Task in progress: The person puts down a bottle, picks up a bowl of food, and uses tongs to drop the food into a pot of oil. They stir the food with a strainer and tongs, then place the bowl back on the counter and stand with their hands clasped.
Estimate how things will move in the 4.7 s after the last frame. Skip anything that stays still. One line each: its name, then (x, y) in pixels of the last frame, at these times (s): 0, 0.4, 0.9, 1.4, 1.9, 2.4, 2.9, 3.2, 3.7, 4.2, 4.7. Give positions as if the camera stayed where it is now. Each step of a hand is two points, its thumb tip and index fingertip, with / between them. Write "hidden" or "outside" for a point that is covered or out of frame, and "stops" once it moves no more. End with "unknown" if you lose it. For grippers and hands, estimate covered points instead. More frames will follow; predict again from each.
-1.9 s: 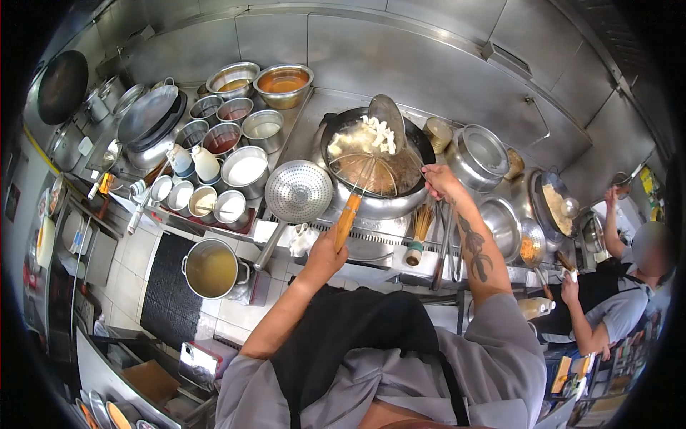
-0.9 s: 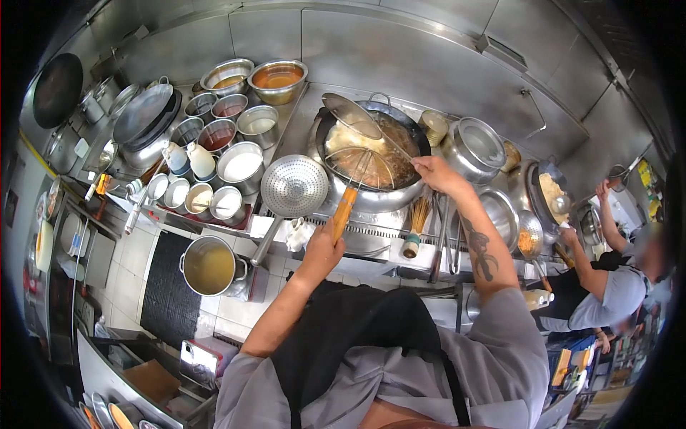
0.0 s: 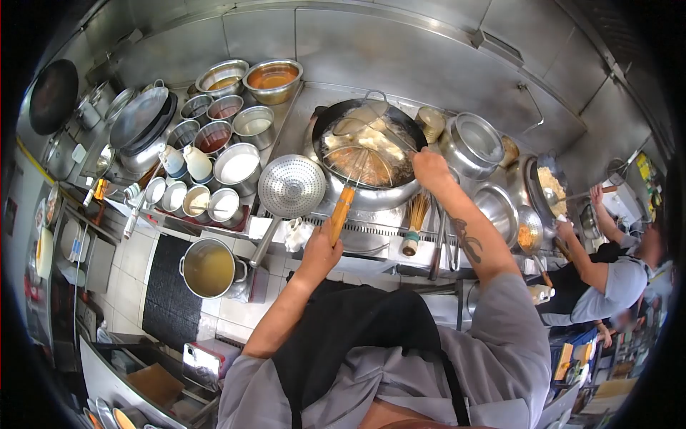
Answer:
round fine-mesh metal skimmer: (361, 119) (366, 116) (362, 118) (385, 126) (409, 107) (417, 96) (421, 124) (432, 138) (393, 137) (395, 126) (382, 105)
left hand: (338, 243)/(329, 219) (337, 242)/(330, 219) (337, 241)/(330, 218) (335, 240)/(328, 218) (334, 231)/(326, 210) (337, 236)/(330, 216) (331, 233)/(323, 212) (330, 227)/(323, 208) (327, 226)/(319, 208) (325, 228)/(317, 210) (322, 229)/(314, 211)
right hand: (418, 162)/(415, 160) (428, 166)/(423, 162) (424, 168)/(419, 162) (434, 172)/(432, 170) (450, 182)/(447, 180) (444, 187)/(442, 176) (447, 192)/(444, 186) (453, 192)/(448, 193) (419, 178)/(416, 180) (427, 179)/(424, 177) (423, 170)/(418, 167)

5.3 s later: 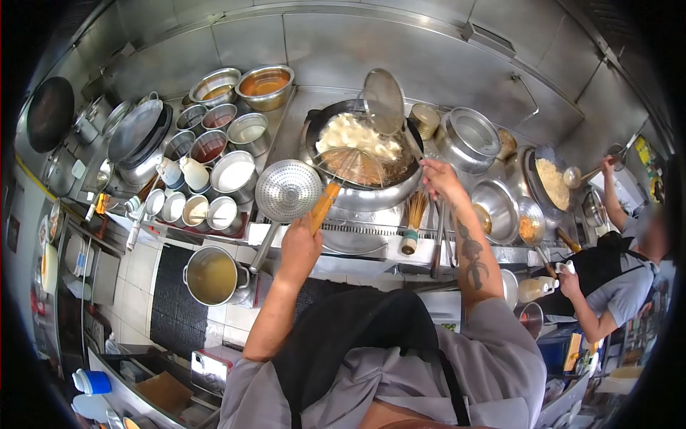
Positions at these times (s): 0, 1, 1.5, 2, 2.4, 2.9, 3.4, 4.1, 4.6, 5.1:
round fine-mesh metal skimmer: (384, 103) (373, 133) (381, 129) (374, 113) (353, 100) (351, 116) (393, 106) (432, 122) (499, 184) (494, 207)
left hand: (318, 231)/(309, 214) (323, 226)/(314, 209) (320, 229)/(312, 214) (318, 230)/(313, 217) (317, 230)/(309, 214) (318, 232)/(309, 214) (318, 231)/(310, 214) (336, 242)/(330, 223) (306, 245)/(305, 241) (309, 297)/(306, 295)
right hand: (425, 170)/(419, 164) (414, 176)/(410, 176) (426, 177)/(421, 176) (415, 168)/(410, 167) (408, 159)/(402, 157) (396, 161)/(392, 161) (426, 163)/(422, 160) (455, 182)/(450, 179) (479, 244)/(480, 240) (471, 283)/(456, 280)

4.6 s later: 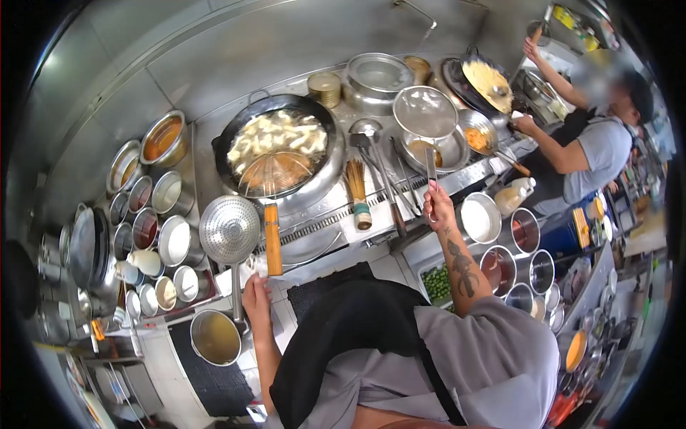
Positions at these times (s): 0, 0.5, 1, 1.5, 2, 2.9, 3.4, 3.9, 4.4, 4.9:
round fine-mesh metal skimmer: (426, 114) (432, 138) stops
left hand: (261, 280)/(260, 274) (298, 317)/(295, 315) (345, 300)/(343, 296) (391, 326)/(384, 326) (398, 346)/(390, 345) (342, 372)/(334, 370) stops
right hand: (430, 187)/(429, 182) (443, 225)/(426, 229) unknown

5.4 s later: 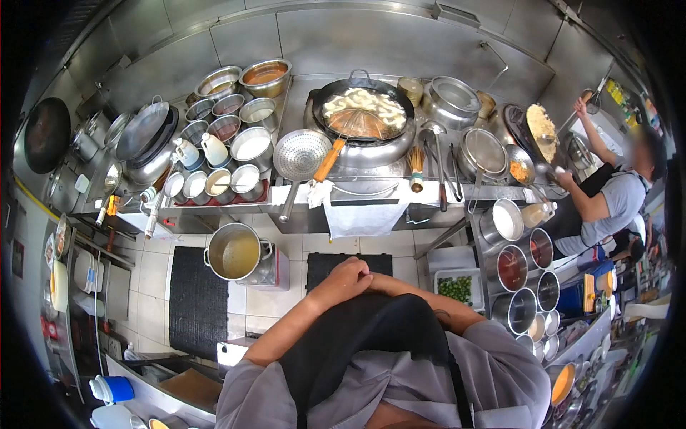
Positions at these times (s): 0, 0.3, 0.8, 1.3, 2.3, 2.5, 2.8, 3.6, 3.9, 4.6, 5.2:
left hand: (371, 276)/(365, 273) (360, 262)/(356, 262) (361, 237)/(356, 229) (376, 272)/(379, 261) (354, 298)/(357, 291) (345, 288)/(351, 281) (373, 279)/(373, 268) (356, 267)/(361, 277) (338, 255)/(348, 247) (354, 266)/(365, 272) (376, 263)/(386, 265)

